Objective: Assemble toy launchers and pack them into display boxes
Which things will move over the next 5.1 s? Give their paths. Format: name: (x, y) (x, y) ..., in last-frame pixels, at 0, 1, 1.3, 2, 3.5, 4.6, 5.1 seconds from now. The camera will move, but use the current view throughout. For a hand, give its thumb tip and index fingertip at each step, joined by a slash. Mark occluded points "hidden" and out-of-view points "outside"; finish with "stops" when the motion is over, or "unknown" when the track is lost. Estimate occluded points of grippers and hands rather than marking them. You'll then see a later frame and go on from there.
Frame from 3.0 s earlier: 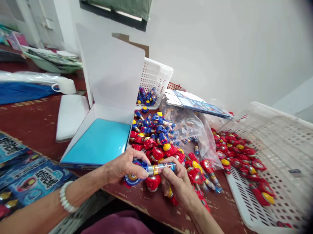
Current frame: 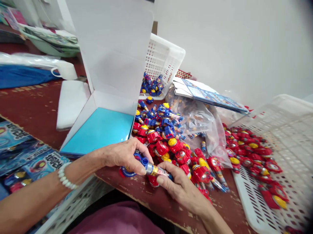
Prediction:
blue toy launcher head: (134, 165) (135, 165) (136, 161) (136, 156) hidden hidden hidden
clear tube handle with blue cap: (160, 172) (160, 170) (161, 168) (163, 158) hidden hidden hidden
red toy launcher: hidden hidden hidden hidden (168, 162) (146, 146) (117, 102)
red toy launcher: hidden hidden hidden hidden (134, 157) (101, 150) (79, 145)
left hand: (144, 175)/(150, 166) (144, 173)/(150, 167) (145, 171)/(150, 162) (150, 162)/(154, 155) (135, 162)/(143, 150) unknown
right hand: (158, 175)/(156, 178) (156, 171)/(155, 178) (164, 169)/(162, 169) (169, 157)/(166, 159) (176, 176)/(163, 162) (142, 140)/(145, 127) (113, 104)/(112, 93)

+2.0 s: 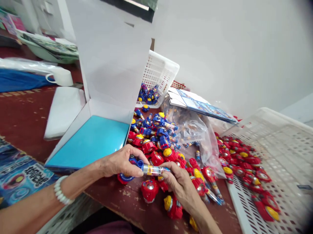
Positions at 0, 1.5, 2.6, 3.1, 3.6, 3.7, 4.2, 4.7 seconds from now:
red toy launcher: hidden (163, 174) (142, 158) (114, 112) (107, 113) (109, 113) (109, 117) (112, 116)
red toy launcher: hidden (127, 170) (96, 164) (76, 160) (75, 158) (77, 156) (76, 156) (72, 150)
left hand: (144, 176)/(149, 168) (129, 175)/(137, 161) unknown
right hand: (164, 170)/(161, 171) (171, 189)/(158, 175) (137, 153)/(141, 139) (109, 114)/(108, 103) (102, 114)/(98, 105) (101, 116)/(98, 107) (102, 118)/(98, 110) (82, 137)/(77, 116)

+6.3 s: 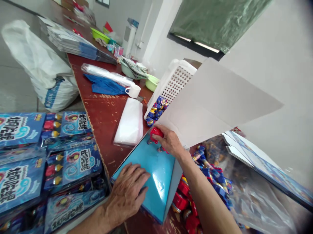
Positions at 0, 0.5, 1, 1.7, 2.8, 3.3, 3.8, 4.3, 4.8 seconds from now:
red toy launcher: outside outside outside outside outside (187, 158) (188, 154) (186, 159) (185, 159)
red toy launcher: outside outside outside outside outside outside outside (148, 207) (153, 209)
left hand: (146, 185)/(152, 177) (148, 190)/(152, 183) outside outside/(181, 232) outside outside outside/(164, 218) (158, 214)/(155, 188) (161, 211)/(161, 190)
right hand: (154, 136)/(152, 127) (196, 190)/(195, 168) outside outside outside (186, 160)/(190, 146) (183, 152)/(185, 141) (182, 159)/(184, 146) (191, 166)/(194, 151)

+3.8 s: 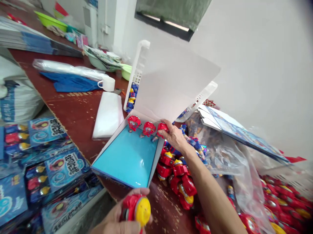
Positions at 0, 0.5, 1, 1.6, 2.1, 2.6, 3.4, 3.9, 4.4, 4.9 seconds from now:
red toy launcher: (137, 211) (132, 181) (135, 182) (134, 179) (117, 157) (114, 156) (113, 157) (114, 153) (125, 140) (128, 146)
red toy launcher: hidden hidden hidden (183, 165) (167, 142) (146, 133) (143, 138) stops
left hand: (136, 214)/(144, 184) (137, 181)/(137, 166) (139, 178)/(141, 165) (139, 179)/(141, 158) (113, 150)/(120, 144) (111, 150)/(117, 143) (111, 150)/(118, 144) (111, 148)/(115, 140) (137, 147)/(129, 132) (140, 152)/(132, 137)
right hand: (159, 129)/(160, 120) (157, 136)/(159, 124) (165, 139)/(167, 127) (183, 168)/(180, 156) (165, 147)/(172, 130) (143, 138)/(146, 123) (142, 144)/(144, 127) (139, 140)/(140, 124) (186, 170)/(187, 156) (195, 194)/(193, 184)

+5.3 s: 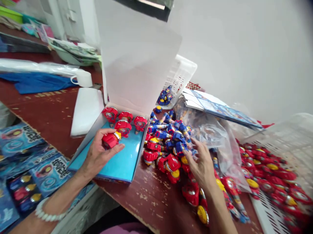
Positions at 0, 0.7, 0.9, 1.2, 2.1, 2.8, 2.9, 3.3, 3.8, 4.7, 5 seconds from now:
blue toy launcher: hidden (201, 131) (214, 135) (225, 137) (146, 133) (142, 137) (143, 134) (138, 136) (139, 137) (137, 136) (136, 135)
blue toy launcher: hidden hidden (186, 145) (180, 138) hidden (82, 123) (81, 123) (77, 112) (84, 126) (102, 126) (101, 125)
left hand: (122, 145)/(113, 131) (191, 153)/(180, 140) (192, 151)/(181, 143) (180, 140)/(179, 132) unknown
right hand: (184, 150)/(188, 139) (200, 129)/(205, 123) (218, 132)/(221, 125) (229, 133)/(234, 126) (142, 135)/(144, 123) (138, 140)/(140, 125) (136, 139)/(138, 125) (134, 139)/(134, 126) (135, 140)/(136, 128) (134, 138)/(135, 126) (134, 140)/(137, 125)

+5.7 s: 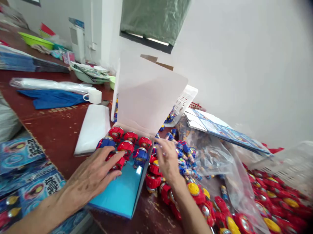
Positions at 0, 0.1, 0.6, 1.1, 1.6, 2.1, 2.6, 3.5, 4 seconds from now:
blue toy launcher: hidden (182, 144) (186, 145) (217, 161) (200, 169) (154, 174) (149, 178) (144, 171) (142, 170)
blue toy launcher: hidden hidden (159, 150) (166, 151) (170, 202) outside outside (108, 230) (51, 201)
left hand: (118, 166)/(125, 153) (122, 171)/(132, 154) (166, 160)/(170, 154) (170, 163)/(174, 153) (173, 181)/(173, 172) outside/(126, 218) (107, 233)/(116, 206) outside/(115, 203) (64, 210)/(65, 176)
right hand: (157, 145)/(154, 139) (182, 146)/(179, 138) (188, 150)/(186, 141) (214, 159)/(214, 153) (197, 167)/(199, 154) (153, 183)/(158, 162) (134, 184)/(140, 170) (123, 180)/(131, 165) (168, 165)/(167, 157)

